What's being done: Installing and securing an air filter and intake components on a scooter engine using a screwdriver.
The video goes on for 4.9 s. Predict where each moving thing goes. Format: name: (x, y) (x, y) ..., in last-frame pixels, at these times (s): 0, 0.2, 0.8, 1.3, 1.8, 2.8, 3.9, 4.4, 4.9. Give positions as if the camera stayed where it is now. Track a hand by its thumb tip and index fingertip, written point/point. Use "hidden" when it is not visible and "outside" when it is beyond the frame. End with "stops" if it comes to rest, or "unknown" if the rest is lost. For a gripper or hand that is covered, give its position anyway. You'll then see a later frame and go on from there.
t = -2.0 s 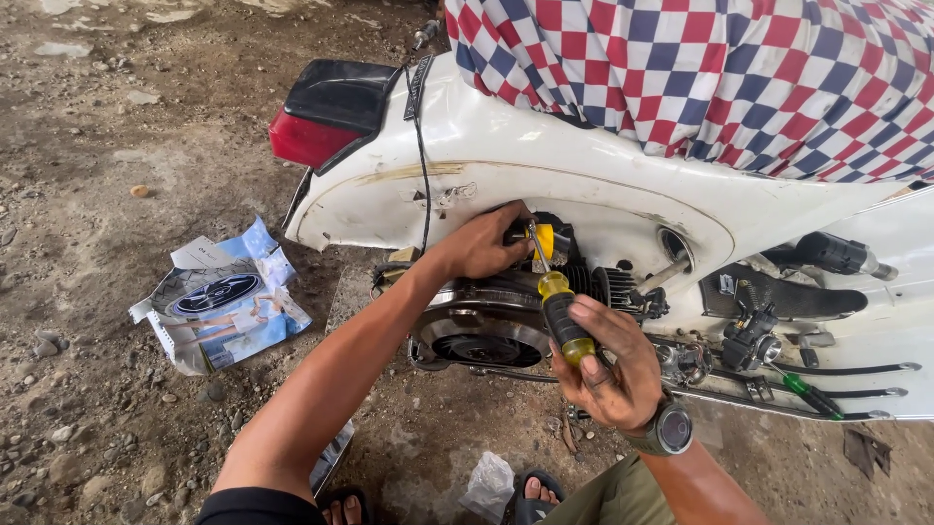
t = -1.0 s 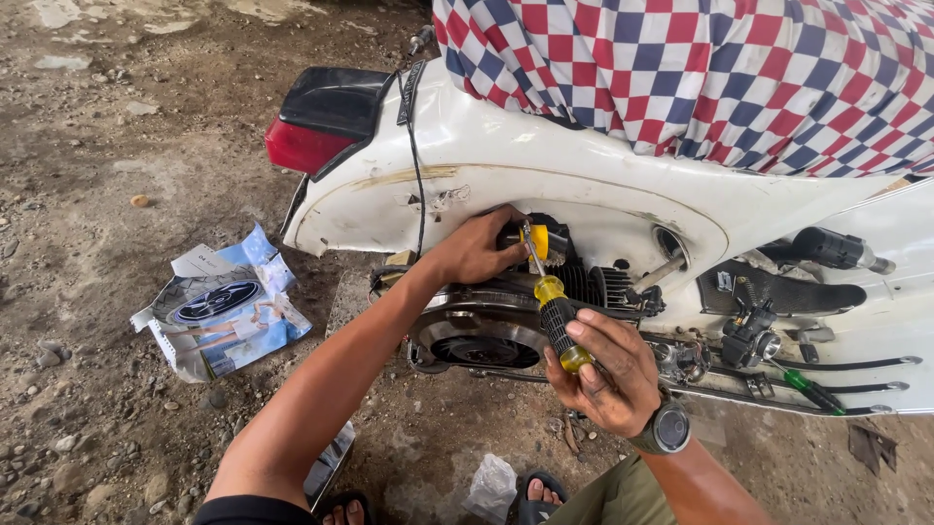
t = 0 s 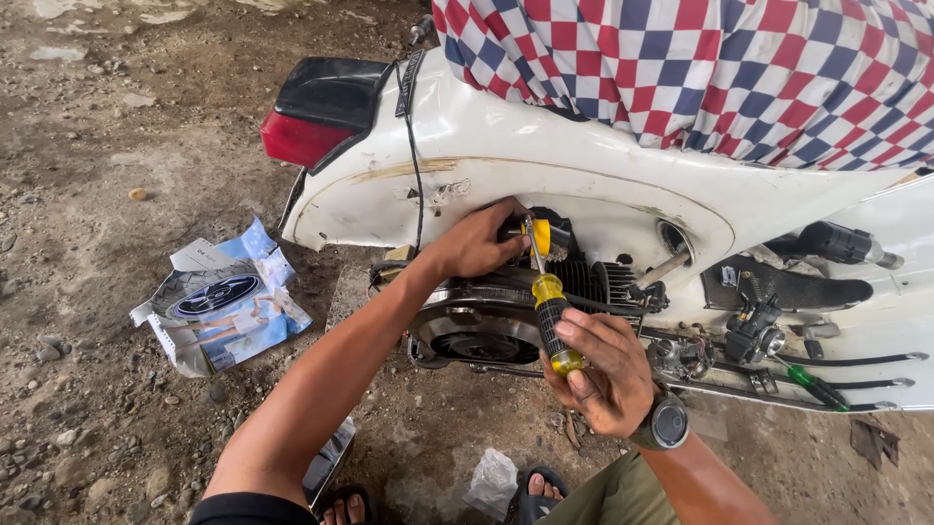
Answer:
right hand: (557, 366)/(569, 341) (554, 345)/(577, 367) (550, 346)/(572, 360) (547, 346)/(566, 367) (544, 356)/(564, 338) (550, 349)/(570, 367) (552, 326)/(555, 307) (551, 329)/(561, 301) (557, 329)/(573, 308)

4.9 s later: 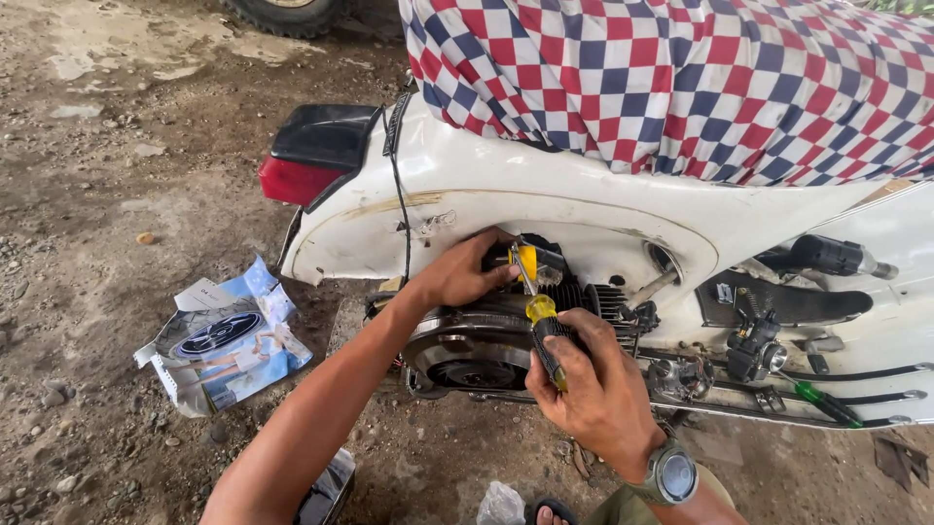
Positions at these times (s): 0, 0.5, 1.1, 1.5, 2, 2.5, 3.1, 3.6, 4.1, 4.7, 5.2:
yellow and black screwdriver: (543, 316) (541, 319) (538, 313) (542, 309) (540, 309) (541, 305) (541, 304) (536, 311) (526, 317) stops
right hand: (541, 354)/(552, 332) (543, 358)/(557, 335) (536, 360)/(539, 332) (554, 365)/(546, 326) (560, 364)/(542, 331) (546, 363)/(525, 340) (544, 358)/(527, 338) (540, 359)/(529, 337) (525, 366)/(522, 330) (516, 355)/(535, 328) (519, 346)/(552, 334)

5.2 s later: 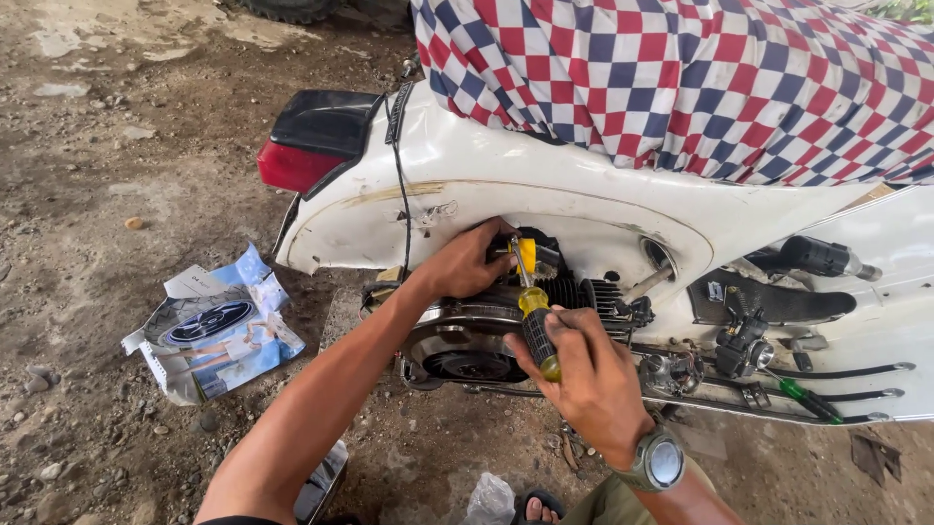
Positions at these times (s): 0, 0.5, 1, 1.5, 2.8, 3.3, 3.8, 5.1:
right hand: (523, 336)/(557, 323) (541, 356)/(534, 326) (523, 344)/(543, 321) (526, 341)/(562, 329) (531, 360)/(531, 325) (519, 327)/(561, 322) (527, 352)/(536, 324) (546, 343)/(572, 329)

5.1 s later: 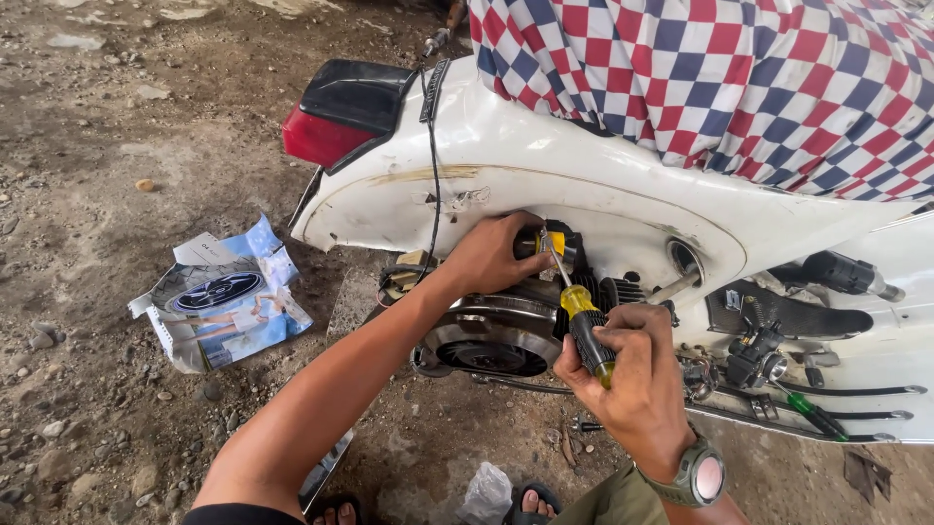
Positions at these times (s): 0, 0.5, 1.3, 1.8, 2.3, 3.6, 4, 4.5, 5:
yellow and black screwdriver: (579, 309) (578, 309) (563, 291) (547, 291) (561, 297) (554, 286) (557, 295) (555, 290) (561, 297)
left hand: (548, 262)/(529, 223) (548, 262)/(531, 225) (558, 328)/(569, 282) (595, 352)/(591, 329) (580, 363)/(590, 343) (594, 345)/(592, 327) (578, 382)/(590, 345) (614, 325)/(587, 327) (586, 362)/(603, 328)
right hand: (575, 343)/(607, 331) (572, 343)/(604, 330) (561, 347)/(577, 319) (558, 372)/(572, 355) (559, 364)/(597, 367) (551, 366)/(568, 353) (555, 372)/(565, 356) (554, 366)/(569, 358) (563, 361)/(601, 369)

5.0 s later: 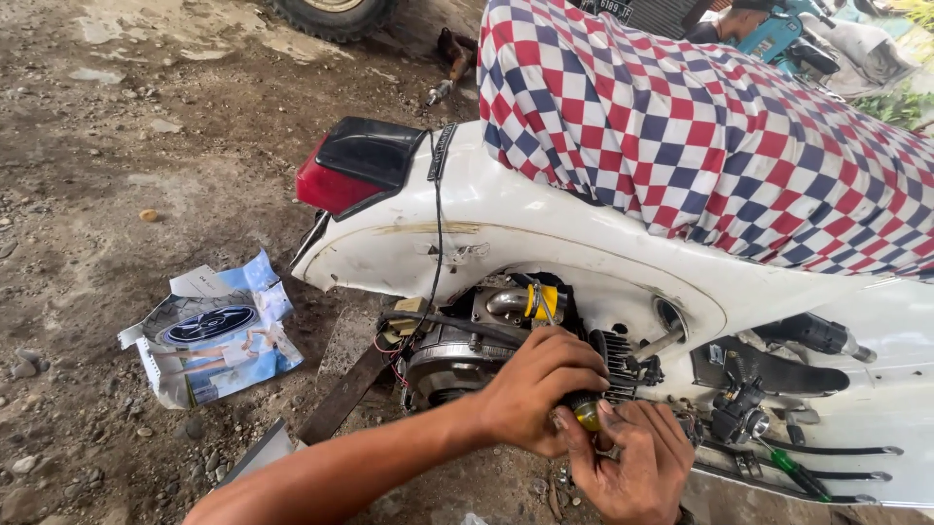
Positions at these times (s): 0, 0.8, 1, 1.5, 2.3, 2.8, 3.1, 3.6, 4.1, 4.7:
left hand: (585, 415)/(601, 383) (595, 415)/(591, 394) (590, 408)/(591, 383) (597, 423)/(590, 400) (615, 394)/(585, 397) (587, 414)/(596, 383) (614, 388)/(590, 389) (593, 413)/(592, 394) (607, 380)/(596, 376) (586, 419)/(591, 388)
right hand: (563, 412)/(600, 423) (558, 419)/(582, 423) (557, 416)/(580, 426) (551, 426)/(585, 425) (559, 418)/(582, 436) (558, 411)/(595, 437) (550, 415)/(591, 436) (551, 418)/(587, 413) (560, 409)/(580, 420) (560, 406)/(595, 417)

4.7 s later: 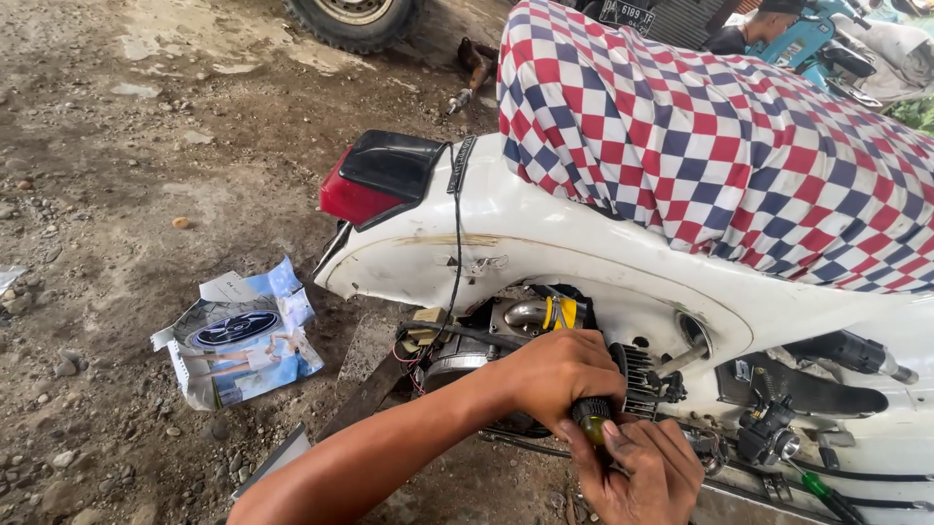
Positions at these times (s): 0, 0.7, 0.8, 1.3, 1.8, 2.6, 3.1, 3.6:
left hand: (599, 436)/(605, 404) (639, 402)/(612, 403) (623, 423)/(614, 409) (625, 412)/(621, 387) (624, 414)/(603, 409) (591, 437)/(598, 416) (632, 415)/(599, 410) (620, 405)/(596, 407)
right hand: (572, 421)/(608, 434) (568, 428)/(607, 426) (572, 430)/(599, 423) (588, 428)/(607, 436) (572, 427)/(599, 458) (569, 428)/(607, 459) (564, 428)/(596, 455) (559, 427)/(605, 457)

